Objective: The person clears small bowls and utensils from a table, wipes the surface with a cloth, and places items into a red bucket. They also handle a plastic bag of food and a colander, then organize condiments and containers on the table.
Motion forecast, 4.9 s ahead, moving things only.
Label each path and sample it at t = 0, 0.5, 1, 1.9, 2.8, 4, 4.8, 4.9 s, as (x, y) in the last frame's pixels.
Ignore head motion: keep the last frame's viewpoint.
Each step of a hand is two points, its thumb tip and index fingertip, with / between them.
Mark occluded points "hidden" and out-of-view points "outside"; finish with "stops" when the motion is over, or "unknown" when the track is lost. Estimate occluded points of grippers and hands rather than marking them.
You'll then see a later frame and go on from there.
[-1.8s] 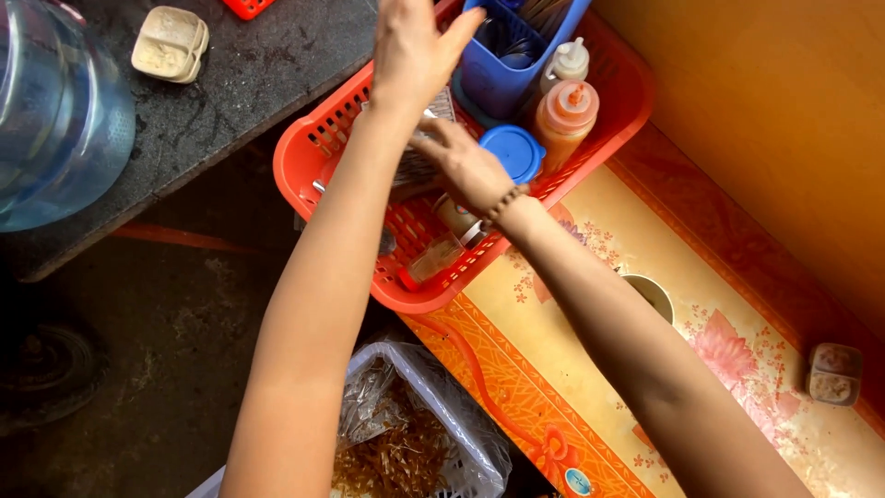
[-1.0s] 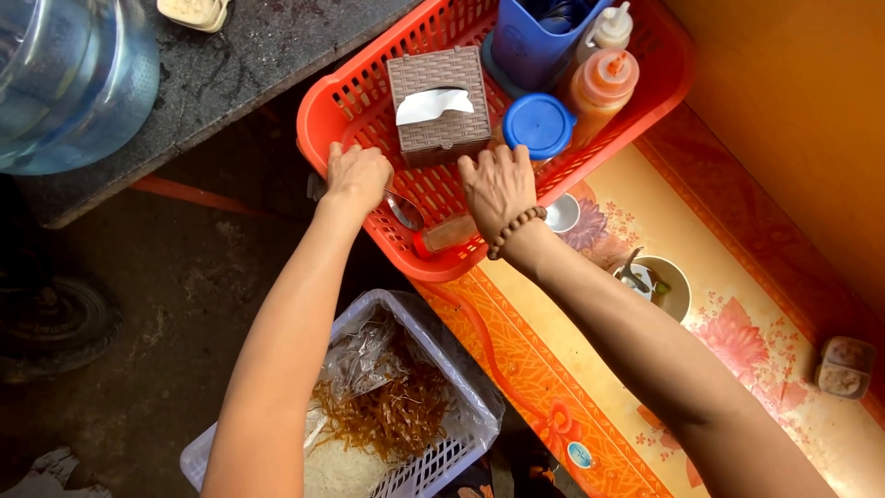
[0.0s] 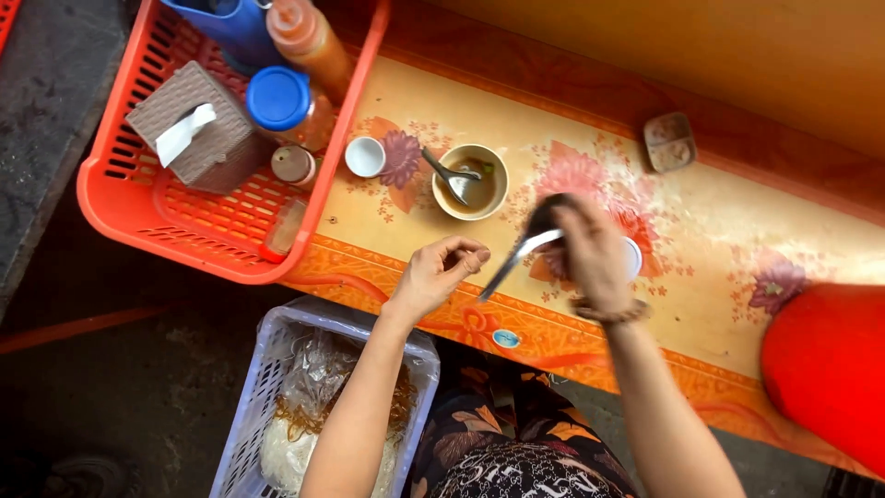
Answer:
metal soup spoon: (526, 246) outside outside hidden hidden hidden hidden hidden
small white cup: (365, 156) (365, 156) (365, 156) (365, 156) (569, 237) (768, 368) hidden hidden
cream soup bowl with spoon: (470, 181) (470, 181) (470, 181) (470, 181) (616, 215) (702, 266) (664, 239) (664, 239)
small jar with white lid: (629, 259) (629, 259) (613, 265) (605, 299) stops
left hand: (482, 254)/(480, 248) (832, 360)/(845, 297) (638, 274)/(636, 224) (421, 198)/(378, 184) (551, 241)/(560, 201) outside (573, 234)/(586, 213) (581, 235)/(592, 210)
right hand: (574, 213)/(568, 197) outside outside (520, 220)/(532, 185) (632, 238)/(641, 202) (714, 296)/(740, 264) (687, 229)/(703, 223) (689, 198)/(718, 188)

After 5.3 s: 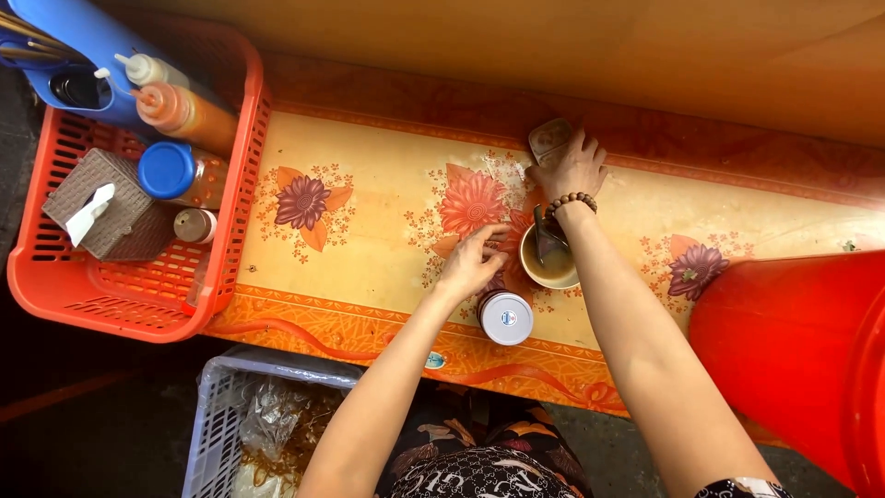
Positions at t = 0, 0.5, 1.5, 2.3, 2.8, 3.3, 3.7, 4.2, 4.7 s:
cream soup bowl with spoon: (550, 257) (550, 257) (550, 257) (550, 257) (550, 257) (559, 257) (555, 238) (461, 387) outside
small jar with white lid: (505, 315) (505, 315) (505, 315) (505, 315) (505, 315) (516, 311) (506, 363) outside outside
two-compartment seasoning dish: (552, 141) (560, 161) (57, 328) outside outside outside hidden hidden hidden
left hand: (503, 258)/(510, 226) (521, 199)/(513, 177) (54, 344)/(70, 330) outside/(1, 329) (305, 298)/(295, 297) (539, 333)/(506, 286) (537, 372)/(485, 349) outside outside
right hand: (534, 172)/(578, 130) (545, 191)/(596, 113) (223, 370)/(197, 305) (189, 372)/(166, 333) (317, 359)/(300, 329) (540, 289)/(580, 219) (537, 272)/(567, 210) (457, 423)/(446, 388) outside

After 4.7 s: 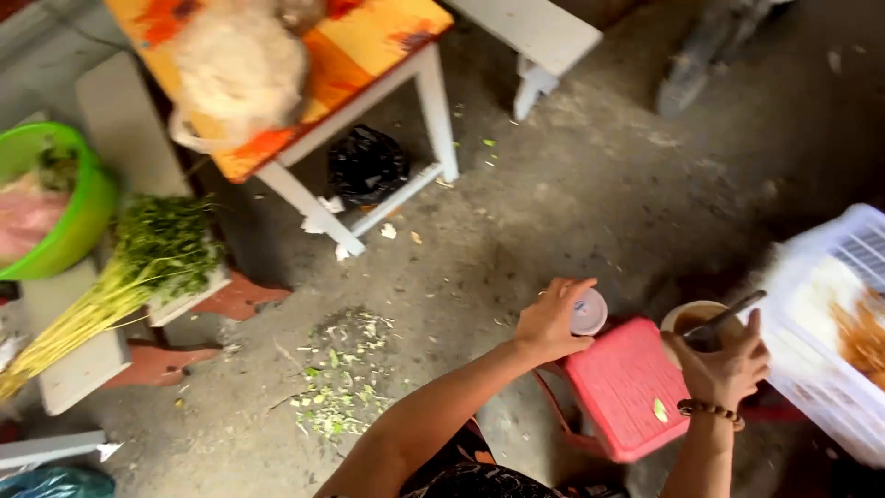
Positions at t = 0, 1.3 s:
cream soup bowl with spoon: (701, 333) (426, 8)
small jar with white lid: (585, 311) (372, 5)
left hand: (593, 343)/(596, 283) (395, 6)/outside
right hand: (666, 338)/(764, 312) (422, 24)/outside

